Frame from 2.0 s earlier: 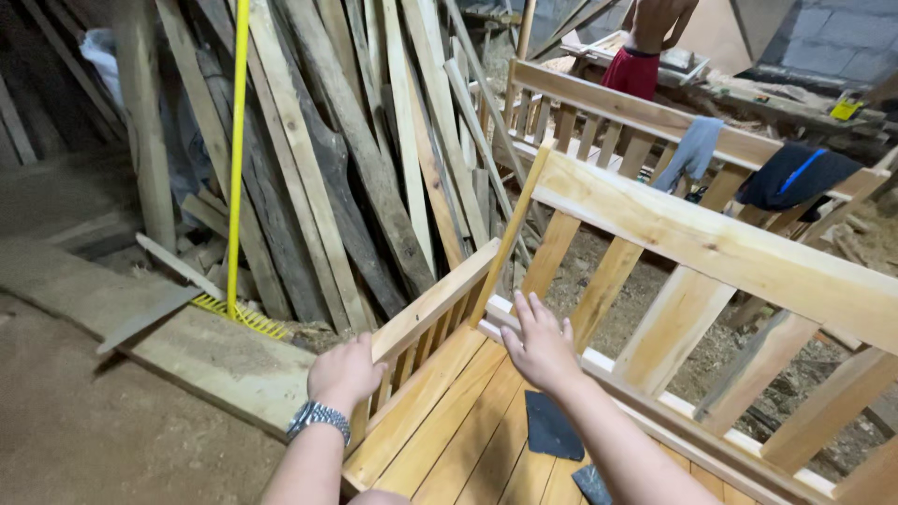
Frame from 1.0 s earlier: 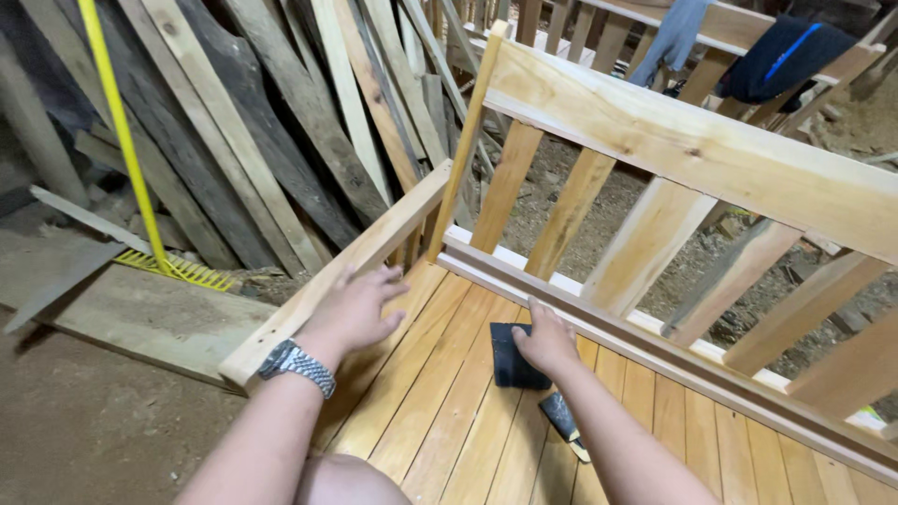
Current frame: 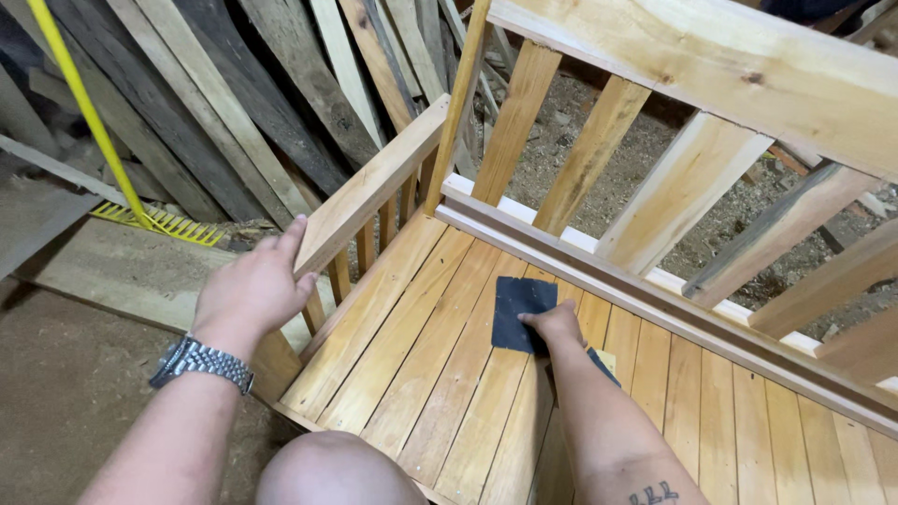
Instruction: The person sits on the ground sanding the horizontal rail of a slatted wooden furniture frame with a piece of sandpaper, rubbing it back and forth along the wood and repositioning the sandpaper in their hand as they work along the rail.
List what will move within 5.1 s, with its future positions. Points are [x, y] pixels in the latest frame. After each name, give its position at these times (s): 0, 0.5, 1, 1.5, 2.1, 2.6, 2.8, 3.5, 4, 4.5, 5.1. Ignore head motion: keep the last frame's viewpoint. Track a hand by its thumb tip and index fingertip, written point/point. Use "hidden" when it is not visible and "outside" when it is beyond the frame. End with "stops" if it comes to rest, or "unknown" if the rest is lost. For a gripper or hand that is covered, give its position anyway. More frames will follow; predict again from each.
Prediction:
black sandpaper sheet with yellow backing: [525, 313] [445, 243] [317, 271] [273, 275] [297, 247] [279, 271] [233, 326] [205, 346] [197, 316] [257, 289] [277, 271]
left hand: [310, 279]/[295, 216] [306, 282]/[283, 257] [271, 233]/[247, 195] [235, 286]/[251, 291] [216, 291]/[225, 268] [205, 286]/[216, 263] [202, 282]/[214, 265] [201, 273]/[220, 272] [201, 276]/[221, 275] [213, 287]/[230, 285] [223, 281]/[232, 286]
right hand: [518, 320]/[553, 313] [446, 260]/[446, 206] [325, 306]/[275, 269] [329, 299]/[275, 255] [345, 300]/[319, 236] [331, 302]/[301, 225] [309, 342]/[264, 290] [250, 309]/[244, 267] [231, 343]/[219, 301] [277, 309]/[267, 274] [312, 298]/[296, 261]

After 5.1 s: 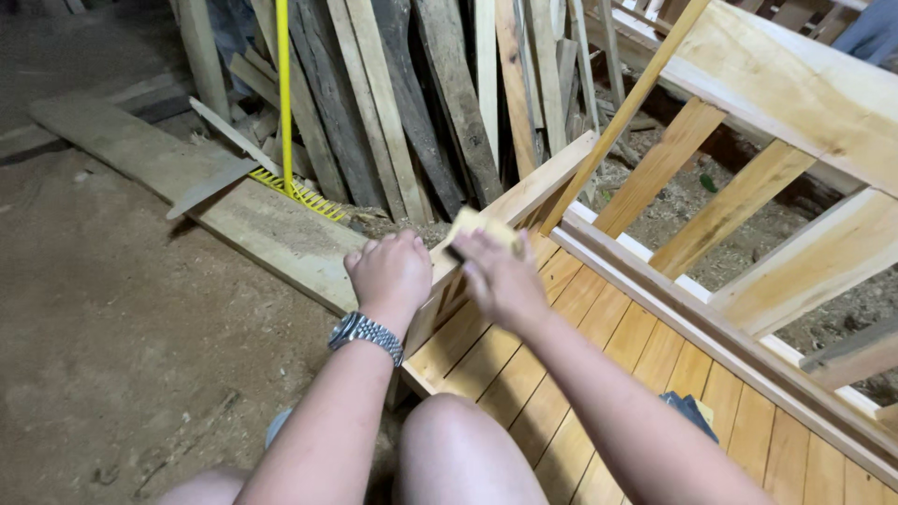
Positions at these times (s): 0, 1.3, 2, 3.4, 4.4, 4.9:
black sandpaper sheet with yellow backing: [480, 234] [488, 213] [494, 221] [522, 249] [493, 253] [474, 255]
left hand: [416, 238]/[413, 246] [463, 255]/[433, 236] [467, 260]/[450, 218] [474, 255]/[454, 216] [504, 277]/[478, 190] [492, 274]/[457, 190]
right hand: [468, 268]/[459, 238] [479, 235]/[475, 210] [483, 256]/[477, 225] [559, 220]/[532, 221] [502, 237]/[496, 222] [498, 192]/[504, 194]

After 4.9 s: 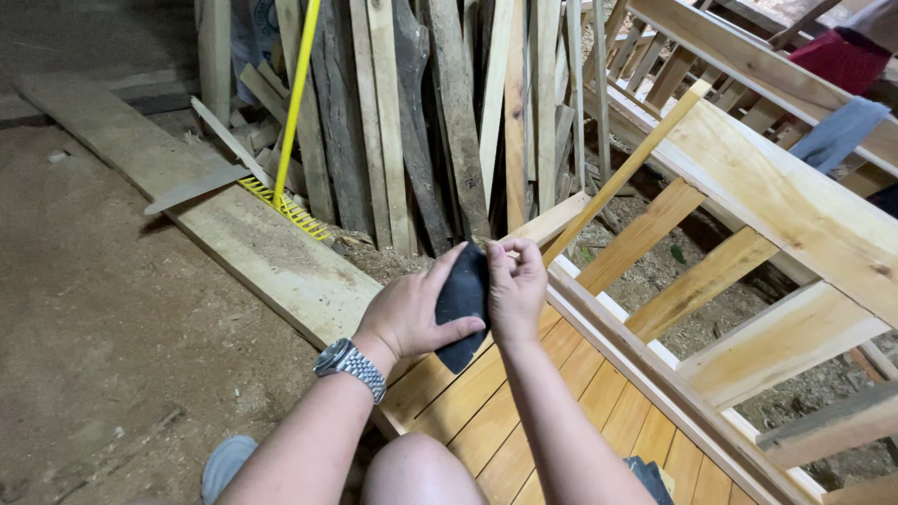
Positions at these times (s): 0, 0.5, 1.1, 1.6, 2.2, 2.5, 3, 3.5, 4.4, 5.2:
black sandpaper sheet with yellow backing: [464, 303] [460, 291] [459, 284] [504, 271] [459, 288] [478, 278] [475, 287] [455, 294] [496, 262] [482, 275]
left hand: [481, 325]/[457, 239] [454, 277]/[442, 232] [462, 276]/[441, 269] [457, 293]/[444, 267] [443, 316]/[439, 267] [450, 314]/[441, 267] [450, 314]/[439, 281] [449, 315]/[442, 282] [459, 307]/[450, 262] [452, 307]/[461, 253]
right hand: [494, 246]/[498, 249] [470, 276]/[462, 264] [489, 259]/[471, 244] [505, 292]/[508, 255] [470, 325]/[460, 284] [489, 313]/[477, 272] [495, 329]/[482, 280] [487, 318]/[463, 282] [503, 308]/[495, 260] [482, 321]/[492, 267]

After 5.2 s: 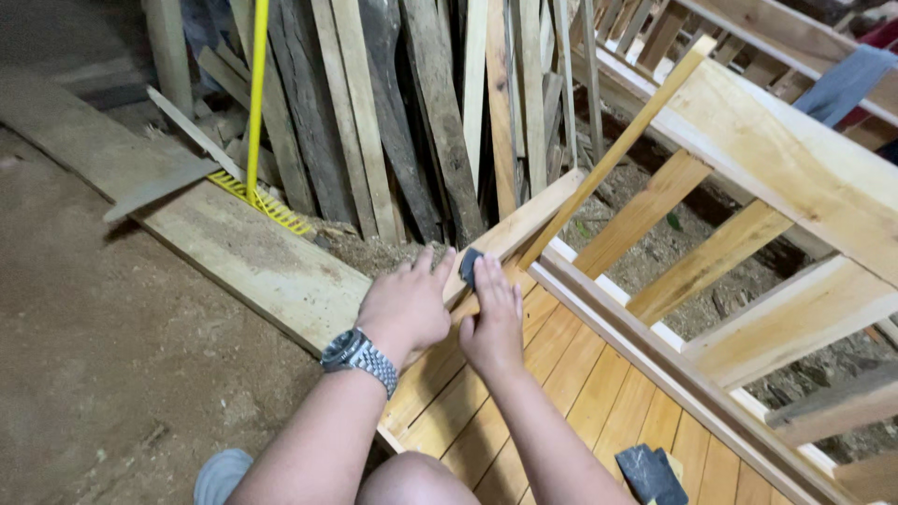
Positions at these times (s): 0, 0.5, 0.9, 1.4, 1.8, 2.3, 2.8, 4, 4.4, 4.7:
black sandpaper sheet with yellow backing: [473, 268] [492, 251] [497, 247] [496, 249] [492, 251] [476, 265] [462, 280] [463, 275] stops
left hand: [441, 308]/[447, 247] [442, 312]/[449, 248] [441, 312]/[448, 250] [466, 296]/[459, 252] [461, 292]/[458, 253] [458, 294]/[455, 249] [438, 313]/[456, 247] stops
right hand: [476, 317]/[483, 259] [480, 305]/[499, 247] [489, 299]/[503, 243] [487, 299]/[500, 241] [497, 305]/[496, 243] [484, 324]/[480, 261] [485, 335]/[470, 270] [476, 332]/[472, 268] [474, 325]/[474, 264] [464, 325]/[472, 264]

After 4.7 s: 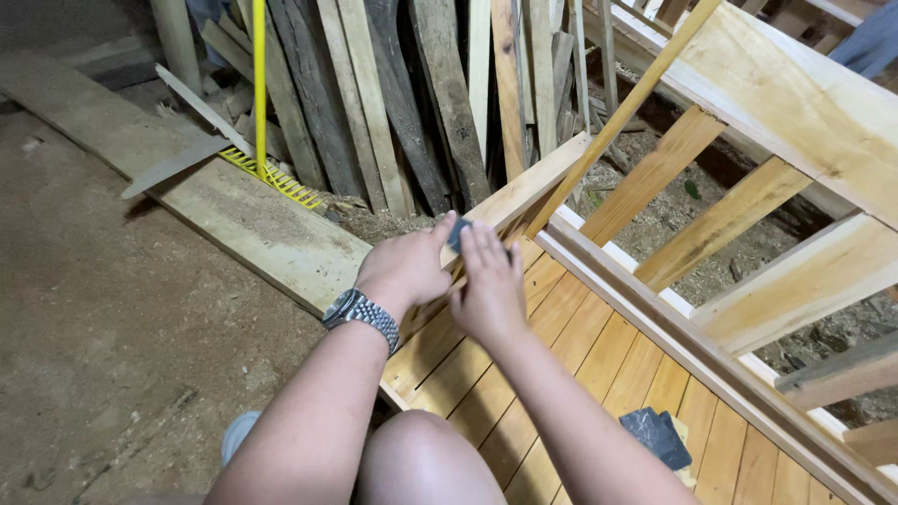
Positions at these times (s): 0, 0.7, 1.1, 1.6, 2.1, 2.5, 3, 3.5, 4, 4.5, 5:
black sandpaper sheet with yellow backing: [460, 236] [482, 219] [494, 212] [506, 206] [498, 216] [502, 209] [492, 221] [487, 221] [505, 197] [499, 192] [497, 199]
left hand: [434, 278]/[447, 210] [437, 277]/[451, 212] [434, 275]/[458, 220] [437, 275]/[462, 226] [436, 274]/[461, 223] [467, 259]/[466, 225] [464, 258]/[462, 222] [462, 257]/[458, 222] [462, 257]/[446, 213] [461, 256]/[444, 213] [461, 258]/[456, 214]
right hand: [465, 289]/[472, 228] [480, 272]/[491, 211] [487, 267]/[502, 205] [496, 263]/[513, 201] [490, 270]/[511, 210] [502, 262]/[510, 202] [506, 273]/[502, 211] [513, 267]/[495, 208] [525, 242]/[506, 190] [524, 228]/[500, 180] [520, 230]/[490, 188]

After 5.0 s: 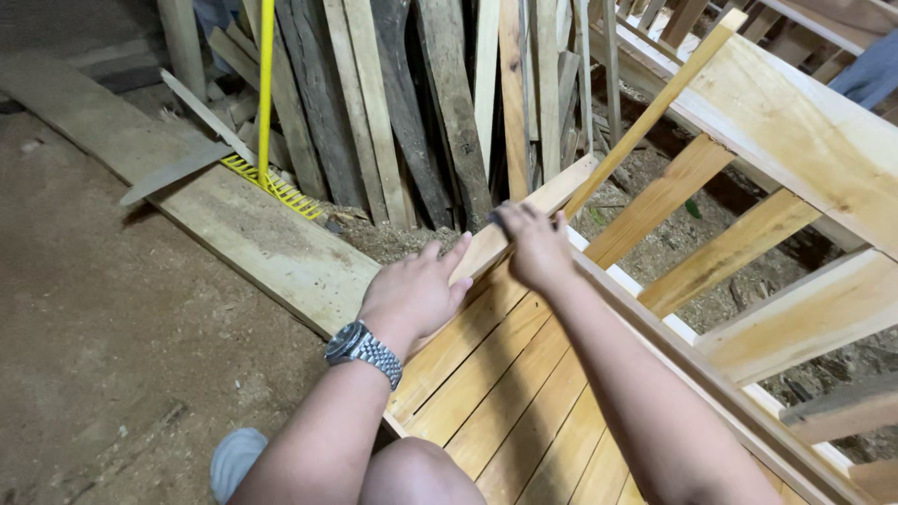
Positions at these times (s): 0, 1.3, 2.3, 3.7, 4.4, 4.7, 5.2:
black sandpaper sheet with yellow backing: [502, 220] [523, 204] [529, 209] [539, 200] stops
left hand: [466, 283]/[462, 237] [462, 284]/[456, 242] [472, 289]/[479, 234] [469, 285]/[474, 228] [474, 282]/[483, 231] stops
right hand: [525, 253]/[495, 209] [533, 247]/[528, 197] [536, 255]/[538, 204] [546, 242]/[548, 194] [559, 236]/[545, 184] [543, 242]/[539, 188] [541, 238]/[546, 184]

